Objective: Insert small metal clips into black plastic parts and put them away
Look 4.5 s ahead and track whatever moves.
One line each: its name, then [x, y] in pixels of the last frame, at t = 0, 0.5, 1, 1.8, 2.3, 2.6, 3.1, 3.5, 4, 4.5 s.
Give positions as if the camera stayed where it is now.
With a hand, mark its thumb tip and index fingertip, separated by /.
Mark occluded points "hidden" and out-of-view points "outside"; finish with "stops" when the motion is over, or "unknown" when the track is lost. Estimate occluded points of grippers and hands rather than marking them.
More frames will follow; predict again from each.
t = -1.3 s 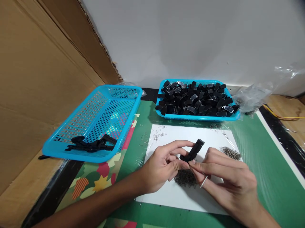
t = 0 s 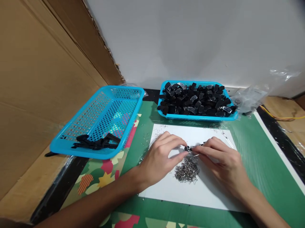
black plastic part: [189, 149] [192, 148] [187, 151] [186, 150] [190, 142] [185, 135] [183, 135] [184, 138] [183, 137] [185, 135]
thin metal pin tool: [199, 146] hidden hidden hidden hidden [202, 141] [228, 131] [221, 128] [222, 129] [212, 136]
left hand: [187, 154]/[187, 148] [187, 152]/[187, 147] [186, 153]/[187, 149] [186, 153]/[188, 150] [182, 147]/[183, 144] [177, 142]/[176, 137] [177, 143]/[176, 138] [176, 144]/[178, 140] [176, 143]/[181, 140] [178, 145]/[187, 142]
right hand: [200, 151]/[192, 150] [209, 144]/[197, 140] [188, 139]/[194, 143] [189, 143]/[194, 147] [215, 129]/[210, 131] [200, 145]/[198, 145] [224, 130]/[222, 132] [219, 129]/[218, 131] [220, 130]/[220, 135] [214, 137]/[213, 139]

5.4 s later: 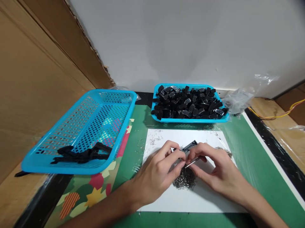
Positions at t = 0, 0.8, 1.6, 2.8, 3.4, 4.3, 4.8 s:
black plastic part: [188, 148] [186, 152] [187, 156] [187, 156] [188, 155] [186, 154] [185, 97]
thin metal pin tool: [192, 163] [200, 148] [197, 149] hidden hidden hidden hidden
left hand: [180, 162]/[185, 162] [180, 159]/[187, 154] [187, 167]/[190, 159] [186, 165]/[189, 160] [186, 166]/[190, 158] [184, 161]/[189, 155] [183, 106]/[183, 101]
right hand: [193, 164]/[190, 163] [196, 149]/[195, 154] [195, 148]/[196, 152] [206, 140]/[200, 139] [197, 141]/[202, 145] [200, 139]/[201, 145] [204, 143]/[195, 144]

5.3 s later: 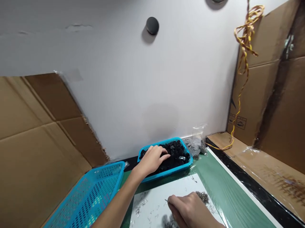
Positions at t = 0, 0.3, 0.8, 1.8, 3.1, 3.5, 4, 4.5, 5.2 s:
black plastic part: hidden hidden hidden hidden outside outside outside [164, 215] [176, 217]
left hand: [169, 153]/[168, 153] [152, 158]/[154, 154] outside unknown
right hand: [176, 205]/[173, 212] [184, 204]/[175, 204] [200, 181]/[202, 182] [194, 194]/[195, 196] outside outside outside [178, 207]/[179, 210] [184, 209]/[184, 212]

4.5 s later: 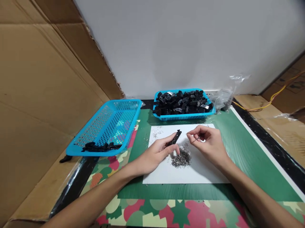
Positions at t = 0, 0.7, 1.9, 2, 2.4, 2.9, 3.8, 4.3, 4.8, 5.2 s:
black plastic part: [175, 139] [182, 142] stops
left hand: [179, 144]/[185, 141] [182, 149]/[187, 141] [184, 152]/[186, 146] [184, 153]/[186, 147] [184, 153]/[186, 146] [184, 153]/[186, 147] [184, 155]/[186, 147] [184, 154]/[186, 148] [183, 153]/[186, 144] [184, 153]/[186, 146]
right hand: [189, 136]/[188, 138] [190, 139]/[190, 141] [188, 141]/[189, 143] [188, 141]/[190, 144] [190, 141]/[189, 142] [189, 141]/[188, 141] [188, 141]/[191, 144] [188, 141]/[190, 145] [194, 134]/[191, 135] [188, 132]/[192, 137]

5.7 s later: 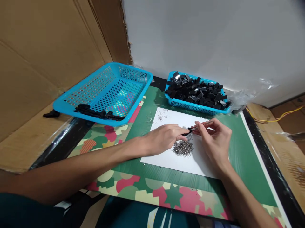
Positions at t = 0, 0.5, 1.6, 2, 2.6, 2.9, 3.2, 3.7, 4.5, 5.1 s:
black plastic part: [187, 132] [187, 132] [176, 112] [177, 115] [178, 115] [180, 115] [182, 120] [183, 121] [184, 116] [181, 115]
left hand: [187, 139]/[191, 135] [184, 137]/[192, 134] [178, 120]/[179, 123] [178, 123]/[179, 125] [178, 125]/[180, 126] [182, 129]/[186, 128] [182, 132]/[182, 134] [178, 131]/[187, 131] [179, 126]/[184, 128] [179, 122]/[179, 124]
right hand: [197, 122]/[201, 129] [195, 121]/[200, 130] [202, 116]/[198, 118] [218, 108]/[211, 113] [221, 109]/[212, 122] [209, 113]/[202, 120] [211, 115]/[202, 123] [209, 125]/[210, 127] [212, 119]/[212, 122] [212, 119]/[211, 125]

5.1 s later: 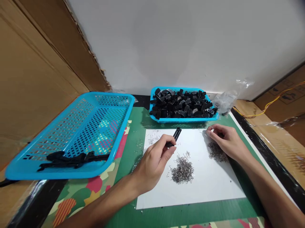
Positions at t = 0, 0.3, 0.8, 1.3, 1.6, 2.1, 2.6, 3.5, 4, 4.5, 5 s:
black plastic part: [174, 137] [173, 137] [174, 138] [180, 143] [180, 143] [177, 140] [179, 143] [179, 143] [179, 144] [180, 143] [182, 146]
thin metal pin tool: hidden [193, 145] [194, 147] [191, 148] [189, 149] [185, 151] [188, 151] [190, 163] [194, 160] [194, 159] [195, 165]
left hand: [174, 147]/[174, 148] [175, 147]/[173, 147] [176, 149]/[179, 151] [183, 161]/[185, 159] [181, 158]/[183, 159] [180, 154]/[182, 156] [181, 156]/[183, 159] [181, 156]/[183, 158] [183, 159]/[183, 160] [182, 157]/[183, 160] [181, 158]/[179, 141]
right hand: [207, 131]/[208, 136] [190, 149]/[189, 147] [190, 150]/[192, 155] [187, 153]/[188, 157] [187, 151]/[188, 156] [183, 156]/[183, 155] [186, 152]/[186, 156] [188, 158]/[184, 160] [188, 158]/[185, 162] [187, 158]/[183, 159] [191, 156]/[189, 160]

